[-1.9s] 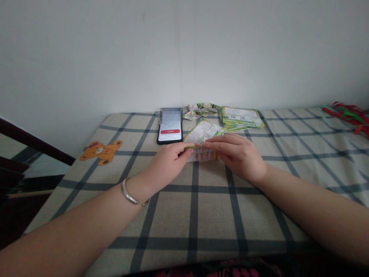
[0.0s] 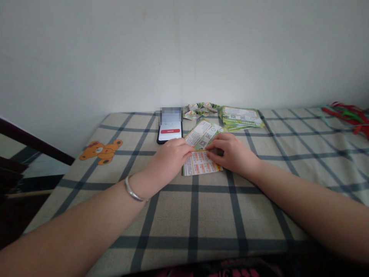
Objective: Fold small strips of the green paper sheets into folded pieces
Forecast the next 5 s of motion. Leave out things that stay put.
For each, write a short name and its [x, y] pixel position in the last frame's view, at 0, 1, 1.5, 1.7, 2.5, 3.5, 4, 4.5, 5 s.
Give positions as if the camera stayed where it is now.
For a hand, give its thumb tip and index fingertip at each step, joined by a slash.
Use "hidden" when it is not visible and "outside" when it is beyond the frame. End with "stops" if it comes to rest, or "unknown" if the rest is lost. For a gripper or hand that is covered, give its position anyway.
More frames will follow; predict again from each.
left hand: [191, 153]/[194, 153] [195, 171]/[191, 155] [189, 175]/[189, 156] [187, 175]/[190, 155] [184, 178]/[187, 154] [188, 173]/[191, 158] [190, 171]/[197, 165] [197, 170]/[195, 168] [192, 164]/[193, 165]
right hand: [209, 153]/[207, 153] [202, 170]/[200, 157] [206, 172]/[204, 158] [209, 172]/[208, 159] [217, 173]/[214, 153] [218, 175]/[208, 161] [217, 169]/[212, 168] [216, 168]/[214, 171] [216, 166]/[211, 165]

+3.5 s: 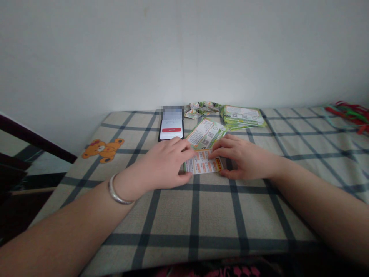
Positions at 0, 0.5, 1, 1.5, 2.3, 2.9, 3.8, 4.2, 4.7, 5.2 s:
left hand: [190, 172]/[193, 157] [191, 169]/[198, 164] [198, 169]/[197, 167] [193, 162]/[194, 164] [191, 157]/[194, 155] [191, 157]/[196, 155] [195, 160]/[198, 160] [194, 159]/[198, 157] [197, 158]/[200, 149] [198, 157]/[199, 157]
right hand: [220, 174]/[210, 160] [219, 168]/[214, 167] [218, 167]/[216, 169] [218, 165]/[213, 164] [225, 169]/[216, 171] [213, 175]/[205, 176] [212, 172]/[203, 174] [222, 169]/[216, 170] [215, 165]/[208, 165] [212, 159]/[212, 155]

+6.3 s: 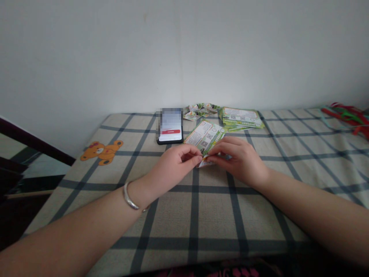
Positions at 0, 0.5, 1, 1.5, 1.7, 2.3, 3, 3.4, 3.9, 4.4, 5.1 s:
folded printed paper flyer: [205, 160] [205, 161] [203, 158] [203, 156] [206, 149] [205, 146] [204, 148] [207, 146] [205, 151] [203, 157] [201, 155]
left hand: [201, 158]/[202, 160] [202, 161]/[202, 162] [198, 154]/[197, 156] [196, 153]/[195, 153] [195, 151]/[193, 151] [195, 150]/[194, 151] [195, 151]/[195, 154] [196, 150]/[194, 150] [198, 154]/[192, 154] [197, 153]/[195, 153] [194, 149]/[192, 145]
right hand: [209, 158]/[210, 158] [206, 160]/[209, 159] [209, 154]/[209, 145] [208, 153]/[213, 154] [210, 147]/[216, 148] [211, 146]/[218, 148] [212, 147]/[217, 149] [213, 144]/[219, 147] [208, 150]/[214, 151] [206, 155]/[213, 155] [208, 155]/[208, 145]

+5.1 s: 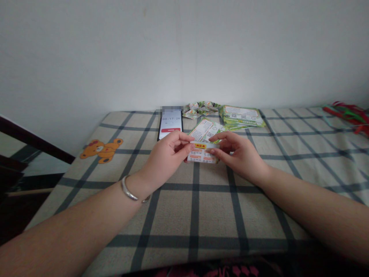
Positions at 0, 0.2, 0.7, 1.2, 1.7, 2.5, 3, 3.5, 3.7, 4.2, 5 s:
folded printed paper flyer: [202, 152] [202, 152] [202, 156] [204, 154] [204, 159] [203, 162] [203, 163] [203, 164] [202, 165] [201, 165] [198, 165]
left hand: [195, 146]/[193, 142] [196, 147]/[193, 145] [194, 150]/[193, 150] [197, 149]/[195, 146] [194, 152]/[194, 154] [192, 156]/[192, 159] [192, 156]/[191, 158] [193, 161]/[193, 164] [191, 164]/[193, 165] [196, 165]/[192, 165] [193, 165]/[190, 167]
right hand: [209, 153]/[209, 142] [209, 150]/[210, 144] [207, 153]/[208, 147] [209, 151]/[211, 147] [209, 153]/[214, 152] [208, 157]/[211, 158] [208, 156]/[212, 158] [206, 158]/[201, 163] [210, 159]/[201, 164] [204, 165]/[205, 165] [206, 176]/[197, 175]

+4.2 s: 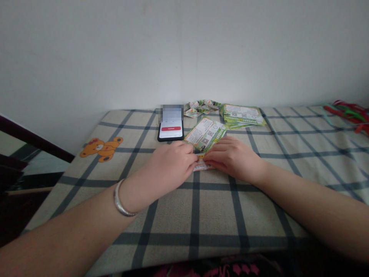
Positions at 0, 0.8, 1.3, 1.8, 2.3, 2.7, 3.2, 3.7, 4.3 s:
left hand: [197, 163]/[193, 164] [194, 163]/[191, 165] [193, 166]/[192, 161] [192, 166]/[192, 161] [195, 169]/[193, 174] [191, 174]/[196, 178] [192, 175]/[195, 178] [193, 171]/[196, 175] [189, 171]/[195, 176]
right hand: [205, 163]/[206, 163] [207, 174]/[198, 173] [208, 176]/[196, 173] [206, 176]/[199, 173] [207, 176]/[204, 175] [212, 173]/[200, 174] [212, 171]/[205, 172] [209, 174]/[203, 173] [218, 172]/[212, 175]

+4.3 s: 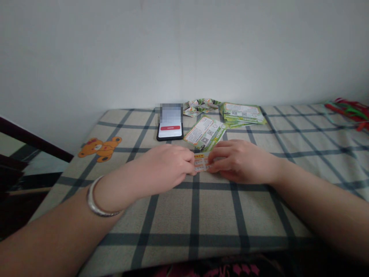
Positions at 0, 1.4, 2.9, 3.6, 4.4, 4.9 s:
left hand: [188, 172]/[194, 176] [186, 165]/[193, 177] [199, 168]/[202, 160] [190, 158]/[201, 149] [193, 155]/[196, 154] [194, 159]/[198, 157]
right hand: [217, 172]/[211, 175] [226, 168]/[222, 171] [221, 158]/[213, 160] [221, 154]/[214, 160] [215, 172]/[202, 167] [217, 169]/[209, 172]

